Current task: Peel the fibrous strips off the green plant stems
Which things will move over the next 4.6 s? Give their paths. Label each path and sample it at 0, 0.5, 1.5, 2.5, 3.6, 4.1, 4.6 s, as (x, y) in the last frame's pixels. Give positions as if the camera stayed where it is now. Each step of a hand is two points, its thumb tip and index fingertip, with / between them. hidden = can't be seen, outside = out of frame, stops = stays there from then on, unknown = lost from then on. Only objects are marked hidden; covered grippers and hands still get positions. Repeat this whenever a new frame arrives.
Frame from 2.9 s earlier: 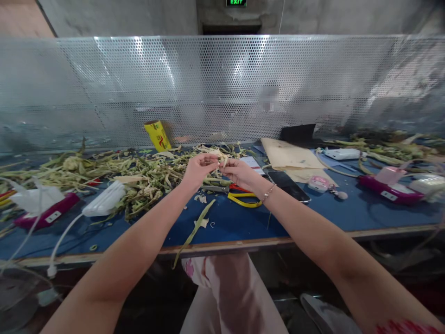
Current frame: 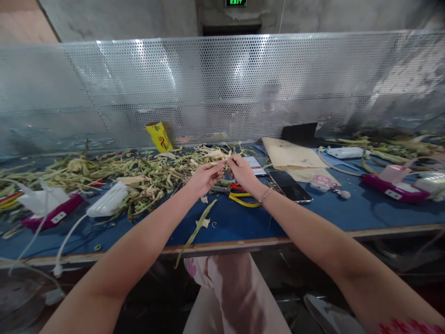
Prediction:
thin pale green plant stem: (224, 161) (228, 163) (221, 161) (215, 160) (213, 158) (213, 158) (216, 161)
left hand: (223, 166)/(224, 163) (228, 170)/(224, 165) (219, 160)/(218, 167) (207, 153)/(205, 162) (201, 150)/(198, 160) (202, 151)/(200, 160) unknown
right hand: (224, 158)/(229, 165) (231, 154)/(233, 160) (223, 162)/(224, 166) (223, 161)/(221, 163) (222, 161)/(220, 161) (224, 159)/(226, 162) (223, 167)/(223, 166)

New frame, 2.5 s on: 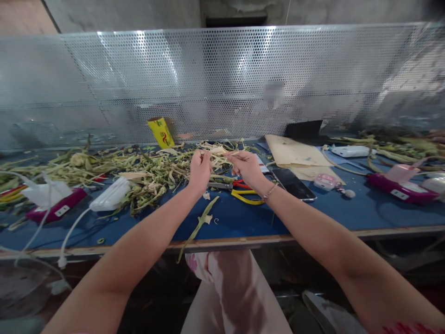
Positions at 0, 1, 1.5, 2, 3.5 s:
thin pale green plant stem: (218, 156) (216, 154) (216, 154) (219, 157) (224, 163)
right hand: (226, 157)/(224, 159) (226, 157)/(223, 158) (228, 155)/(229, 158) (226, 164)/(225, 163) (223, 166)/(226, 166)

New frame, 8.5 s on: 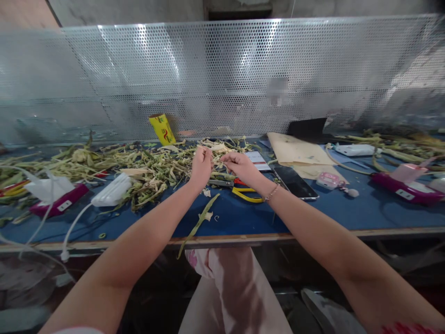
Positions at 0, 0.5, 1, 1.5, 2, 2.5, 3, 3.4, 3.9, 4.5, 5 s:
thin pale green plant stem: (217, 159) (217, 159) (222, 159) (224, 161) (226, 161) (223, 163) (223, 163) (223, 164) (223, 161) stops
left hand: (213, 145)/(209, 155) (213, 144)/(209, 155) (222, 150)/(218, 158) (227, 154)/(223, 160) (228, 157)/(219, 164) (224, 163)/(219, 161) (225, 161)/(220, 163) (225, 156)/(219, 164) stops
right hand: (225, 164)/(220, 163) (226, 167)/(220, 164) (225, 167)/(222, 164) (226, 165)/(226, 165) (231, 162)/(230, 163) (227, 165)/(228, 167) (227, 165)/(229, 167) (221, 170)/(230, 171) (221, 167)/(228, 169) (226, 166)/(225, 164) (226, 168)/(226, 165)

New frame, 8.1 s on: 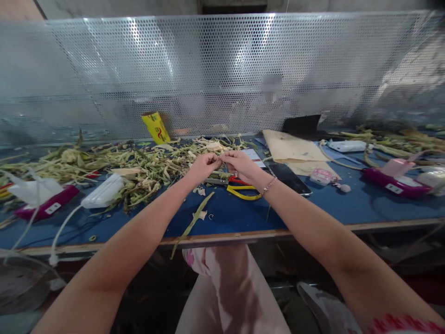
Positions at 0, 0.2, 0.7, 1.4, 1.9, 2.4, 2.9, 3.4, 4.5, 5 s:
left hand: (223, 161)/(217, 166) (223, 160)/(218, 165) (223, 162)/(221, 165) (219, 158)/(217, 157) (219, 155)/(215, 161) (218, 157)/(215, 161) (220, 159)/(216, 162) (219, 158)/(216, 160) (220, 155)/(224, 157) (215, 151)/(223, 153)

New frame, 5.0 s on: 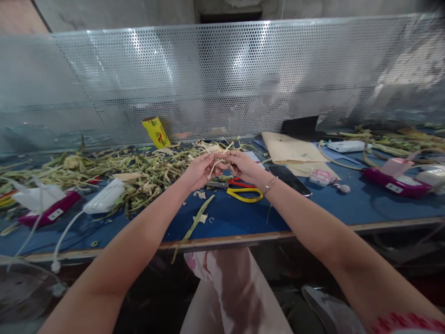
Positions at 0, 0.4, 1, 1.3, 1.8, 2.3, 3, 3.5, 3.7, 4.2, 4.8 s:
thin pale green plant stem: (219, 161) (221, 163) (222, 166) (219, 163) (213, 166) (217, 161) (214, 162) (215, 161) (216, 159) (216, 159) (210, 153)
left hand: (214, 154)/(223, 156) (221, 165)/(221, 167) (224, 169)/(220, 170) (221, 165)/(216, 167) (214, 161)/(211, 162) (215, 161)/(213, 162) (213, 159)/(215, 160) (214, 158)/(212, 159) (214, 158)/(211, 160) (210, 154)/(207, 156) (207, 150)/(200, 150)
right hand: (221, 156)/(227, 160) (220, 159)/(227, 162) (217, 161)/(223, 164) (230, 152)/(227, 150) (220, 172)/(212, 174) (226, 163)/(218, 163) (227, 166)/(213, 168) (221, 165)/(216, 167) (220, 165)/(216, 166) (220, 168)/(215, 168) (223, 159)/(218, 159)

